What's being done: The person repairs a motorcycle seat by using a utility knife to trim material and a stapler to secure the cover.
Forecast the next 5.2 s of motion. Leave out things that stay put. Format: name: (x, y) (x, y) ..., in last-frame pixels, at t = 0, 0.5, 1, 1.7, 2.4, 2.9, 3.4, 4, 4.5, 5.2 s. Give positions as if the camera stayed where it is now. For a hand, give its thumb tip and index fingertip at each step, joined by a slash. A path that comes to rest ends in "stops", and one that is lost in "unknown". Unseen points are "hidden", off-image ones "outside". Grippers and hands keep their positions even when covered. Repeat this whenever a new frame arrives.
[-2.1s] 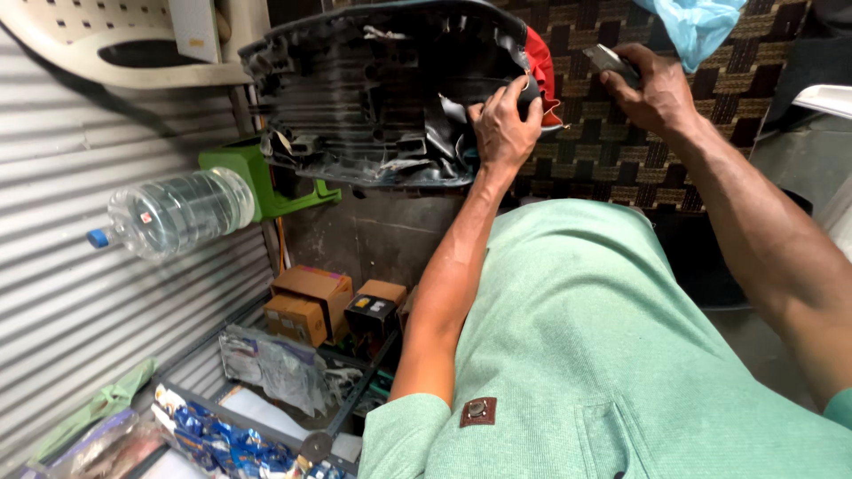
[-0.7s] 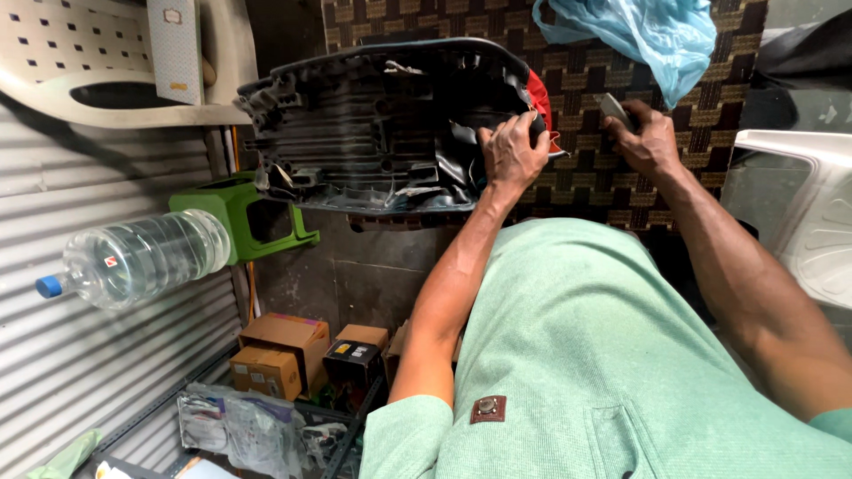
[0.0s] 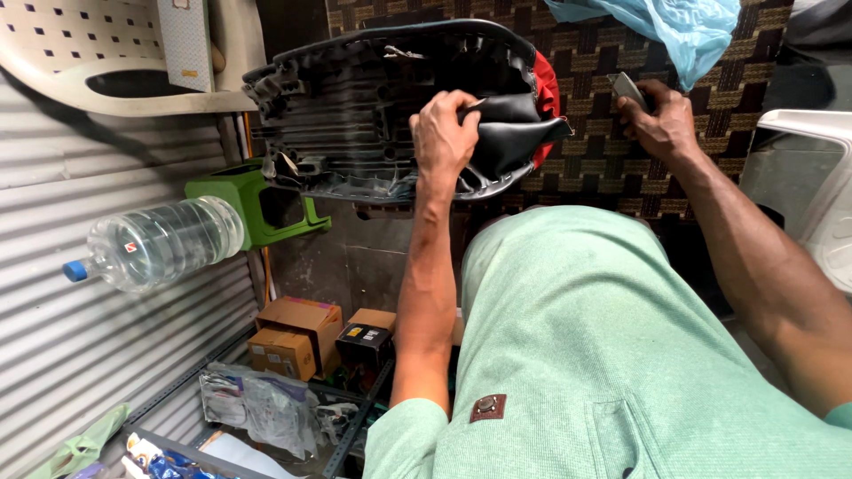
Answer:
motorcycle seat with black and red cover: (402, 112) (405, 111) (402, 112) (398, 109) (393, 107) (380, 100) (381, 92) (390, 97) (399, 97) (413, 95)
grey metal utility knife: (631, 96) (634, 98) (632, 94) (632, 91) (634, 89) (641, 131) (622, 124) (632, 125) (644, 125) (644, 125)
left hand: (475, 110)/(473, 103) (488, 102)/(450, 64) (500, 124)/(472, 92) (490, 103)/(456, 72) (519, 93)/(497, 64) (541, 81)/(515, 60) (492, 48)/(484, 49) (511, 46)/(486, 31) (517, 63)/(487, 30) (555, 107)/(553, 62)
right hand: (622, 101)/(629, 91) (626, 102)/(632, 93) (625, 100)/(631, 93) (625, 99)/(630, 94) (624, 97)/(633, 90) (630, 94)/(635, 90) (613, 131)/(632, 123) (571, 130)/(576, 110) outside (741, 24)/(753, 14)

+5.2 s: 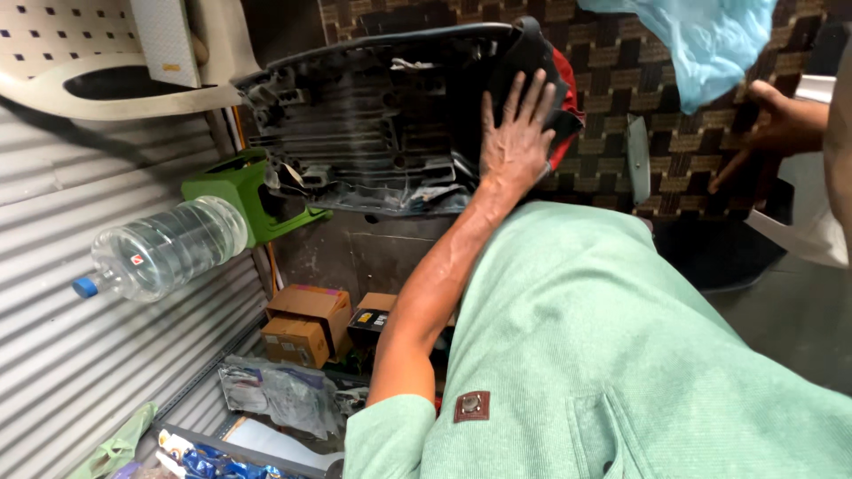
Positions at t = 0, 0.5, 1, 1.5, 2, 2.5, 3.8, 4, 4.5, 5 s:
motorcycle seat with black and red cover: (406, 122) (416, 130) (405, 123) (424, 159) (413, 140) (414, 128) (441, 190) stops
black staple gun with red handle: hidden (715, 97) (671, 176) (623, 194) (617, 193) (619, 179) (607, 173) stops
left hand: (552, 133)/(549, 89) (533, 126)/(549, 98) (575, 116)/(579, 101) (598, 174)/(615, 109) (562, 160)/(578, 102) (559, 153)/(571, 94) unknown
right hand: (745, 41)/(757, 28) (693, 127)/(679, 111) (667, 184)/(665, 167) (611, 204)/(621, 168) (606, 207)/(628, 166) (606, 200)/(626, 160) (599, 194)/(611, 160) (597, 197)/(611, 161) (601, 188)/(613, 156) (603, 192)/(611, 170)

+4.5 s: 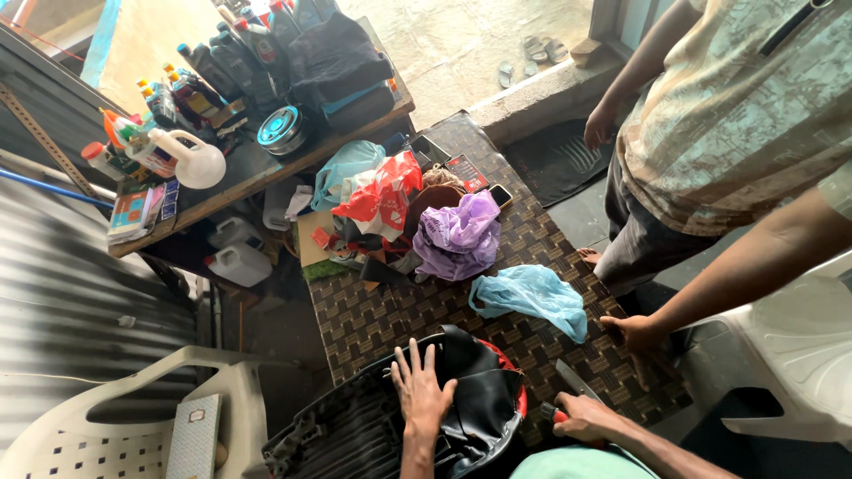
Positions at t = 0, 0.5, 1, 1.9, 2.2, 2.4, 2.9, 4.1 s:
black staple gun with red handle: (558, 416) (561, 419) (560, 407) (559, 402) (557, 406) (561, 412) (566, 413) (575, 423)
left hand: (455, 381)/(429, 345) (448, 295)/(437, 268) (431, 17)/outside (472, 14)/outside (497, 216)/(494, 206) (456, 314)/(439, 300) (444, 419)/(403, 396) (443, 425)/(405, 400)
right hand: (563, 430)/(561, 404) (566, 432)/(566, 415) (563, 419)/(572, 411) (564, 416)/(574, 412) (563, 418)/(574, 412) (561, 423)/(573, 415) (566, 428)/(577, 418) (572, 436)/(585, 430)

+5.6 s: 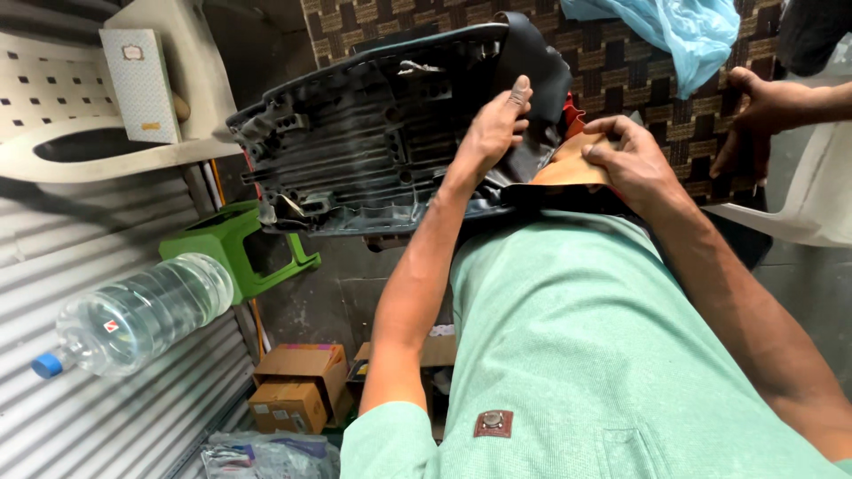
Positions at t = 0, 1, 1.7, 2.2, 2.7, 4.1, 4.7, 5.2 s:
motorcycle seat with black and red cover: (406, 137) (411, 151) (412, 151) (412, 152) (418, 153) (411, 152) (408, 156) (404, 145)
black staple gun with red handle: hidden (634, 205) (621, 190) (618, 189) (620, 186) (624, 213) stops
left hand: (521, 84)/(524, 94) (505, 147)/(497, 145) (516, 143)/(501, 144) (516, 145)/(500, 144) (521, 144)/(504, 141) (545, 138)/(519, 111) (544, 113)/(522, 108) (529, 164)/(517, 169)
right hand: (586, 147)/(585, 130) (546, 136)/(580, 156) (607, 198)/(629, 193) (602, 198)/(626, 189) (607, 198)/(628, 188) (585, 116)/(591, 49) (585, 225)/(574, 205) (584, 198)/(574, 194)

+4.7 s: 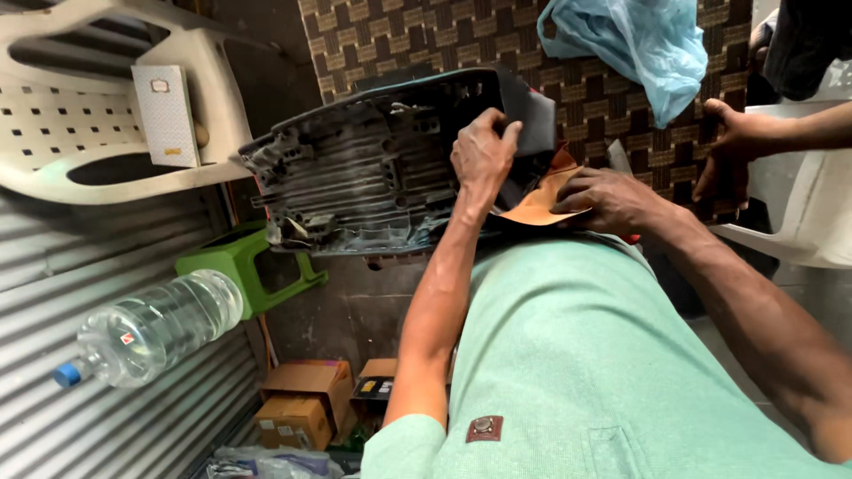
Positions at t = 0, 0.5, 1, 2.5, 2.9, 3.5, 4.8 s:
motorcycle seat with black and red cover: (397, 166) (392, 156) (391, 164) (390, 154) (385, 148) (380, 164) (415, 171)
wad of white stuffing: hidden hidden hidden hidden hidden (550, 162) (547, 183)
left hand: (523, 125)/(503, 120) (510, 172)/(500, 177) (476, 111)/(462, 90) (478, 142)/(468, 138) (478, 146)/(447, 121) (558, 198)/(531, 150) (542, 185)/(532, 165)
right hand: (567, 230)/(557, 211) (564, 204)/(556, 200) (549, 157)/(550, 152) unknown

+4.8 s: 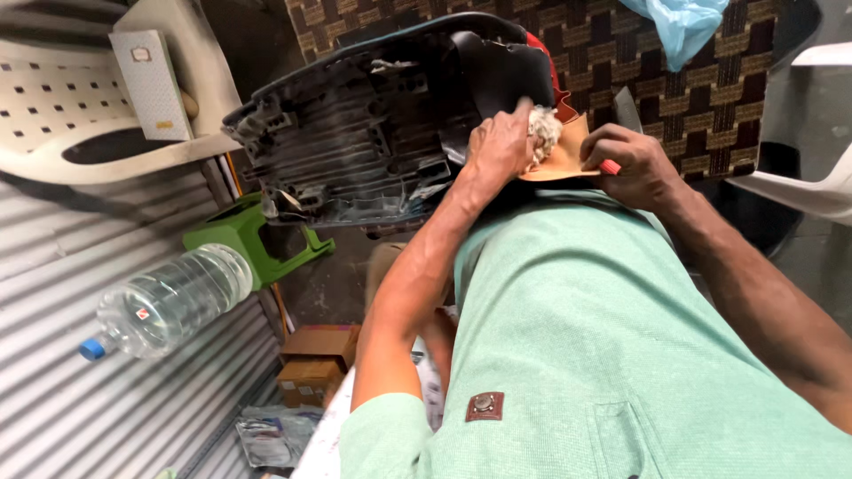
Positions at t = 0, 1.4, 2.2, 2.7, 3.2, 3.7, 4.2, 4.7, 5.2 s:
motorcycle seat with black and red cover: (397, 126) (403, 117) (387, 124) (385, 128) (377, 132) (369, 127) (378, 128) (374, 126) (382, 126)
left hand: (538, 135)/(526, 114) (549, 129)/(528, 136) (515, 142)/(478, 99) (519, 136)/(504, 133) (529, 145)/(504, 122) (519, 135)/(514, 129) (510, 115)/(508, 125) (494, 109)/(486, 114) (489, 110)/(479, 113)
right hand: (586, 170)/(593, 165) (560, 118)/(556, 82) (526, 174)/(522, 116) (554, 88)/(553, 74) (466, 104)/(501, 83) outside outside/(627, 6) (646, 9)/(629, 9) (611, 78)/(622, 50)

